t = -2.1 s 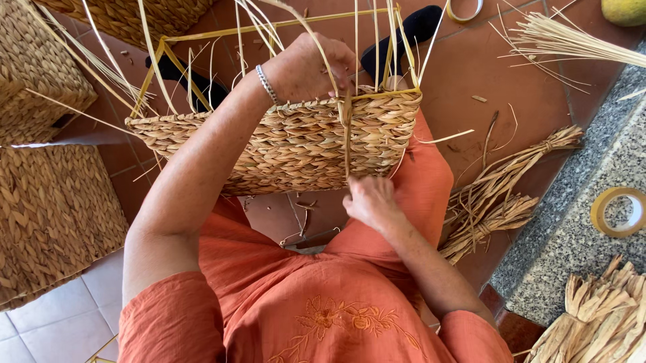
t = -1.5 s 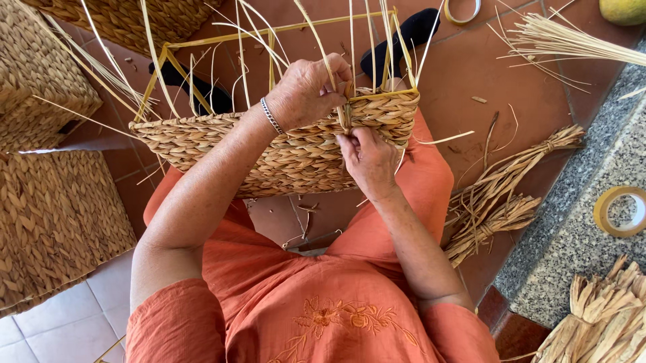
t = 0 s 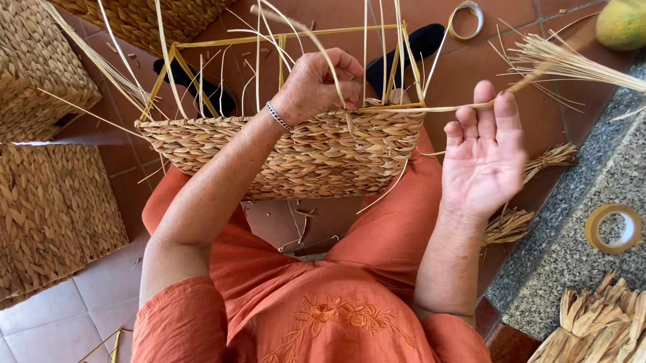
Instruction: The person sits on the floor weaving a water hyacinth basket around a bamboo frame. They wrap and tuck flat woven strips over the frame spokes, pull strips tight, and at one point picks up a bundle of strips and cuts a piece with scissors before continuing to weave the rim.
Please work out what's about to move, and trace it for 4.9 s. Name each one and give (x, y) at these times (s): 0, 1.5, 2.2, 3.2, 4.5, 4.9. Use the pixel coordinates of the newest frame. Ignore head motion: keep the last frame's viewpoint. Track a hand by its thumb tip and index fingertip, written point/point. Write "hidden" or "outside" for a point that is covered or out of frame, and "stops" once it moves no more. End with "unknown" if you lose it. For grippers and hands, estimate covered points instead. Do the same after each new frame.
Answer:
flat water hyacinth weaving strip: (454, 107) (362, 74) (366, 71) (373, 75) (377, 126) (410, 141)
left hand: (356, 86)/(358, 75) (365, 101)/(370, 91) (364, 102)/(370, 94) (370, 107)/(371, 98) (369, 101)/(370, 106) (372, 88)/(366, 99)
right hand: (519, 134)/(507, 100) (373, 135)/(373, 117) (376, 135)/(375, 117) (375, 121)/(382, 115) (377, 136)/(389, 137) (400, 131)/(411, 142)

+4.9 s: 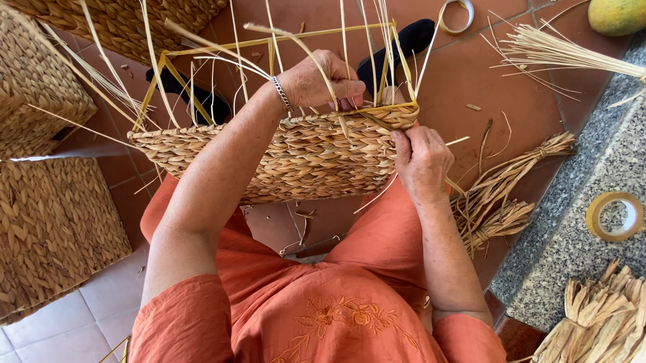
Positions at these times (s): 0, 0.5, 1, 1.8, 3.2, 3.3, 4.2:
flat water hyacinth weaving strip: (404, 139) (396, 170) (404, 169) (382, 116) (365, 132) (367, 132) (352, 127)
left hand: (362, 87)/(357, 99) (358, 113)/(364, 103) (352, 61)/(362, 55) (360, 79)/(361, 77) (360, 106)/(359, 99) (359, 105)/(360, 99) (358, 106)/(361, 106)
right hand: (392, 129)/(404, 140) (413, 187)/(402, 175) (415, 154)/(405, 167) (390, 114)/(378, 134) (367, 132)/(370, 113) (367, 129)/(371, 113) (362, 114)/(370, 115)

